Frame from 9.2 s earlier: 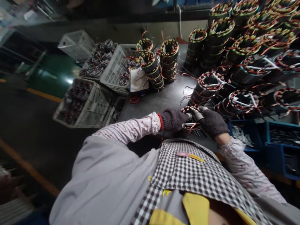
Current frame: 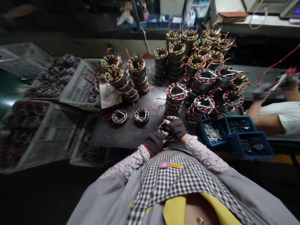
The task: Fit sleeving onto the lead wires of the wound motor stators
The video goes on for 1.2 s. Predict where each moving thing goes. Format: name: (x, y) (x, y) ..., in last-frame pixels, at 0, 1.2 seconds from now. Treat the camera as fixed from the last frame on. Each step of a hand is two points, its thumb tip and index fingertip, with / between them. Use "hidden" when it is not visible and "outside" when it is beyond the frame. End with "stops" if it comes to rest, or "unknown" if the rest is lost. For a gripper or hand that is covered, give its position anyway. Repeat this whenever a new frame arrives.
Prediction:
left hand: (165, 141)/(167, 135) (169, 126)/(172, 127)

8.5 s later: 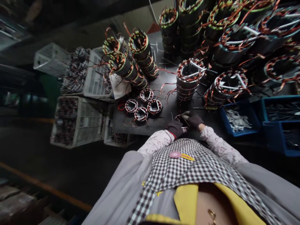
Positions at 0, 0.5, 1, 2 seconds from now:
left hand: (187, 131)/(180, 127) (187, 132)/(181, 129) (179, 129)/(179, 125) unknown

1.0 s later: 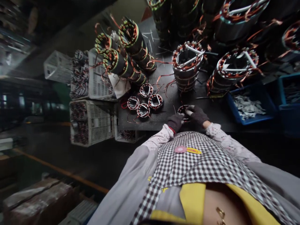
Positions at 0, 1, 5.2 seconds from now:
wound stator with white sleeves: (185, 113) (185, 116) (147, 112)
wound stator with white sleeves: (187, 58) (187, 58) (198, 99)
stack of wound stators: (186, 79) (186, 79) (195, 110)
right hand: (187, 112)/(185, 110) (186, 111)/(183, 108) (232, 95)/(226, 90)

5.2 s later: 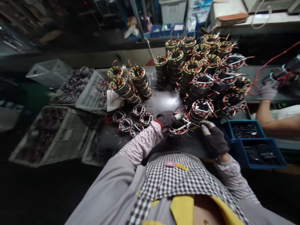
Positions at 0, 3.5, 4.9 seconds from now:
left hand: (182, 115)/(175, 117) (173, 137)/(178, 132) (183, 134)/(183, 127)
right hand: (200, 126)/(197, 123) (176, 118)/(175, 116) (187, 114)/(185, 115)

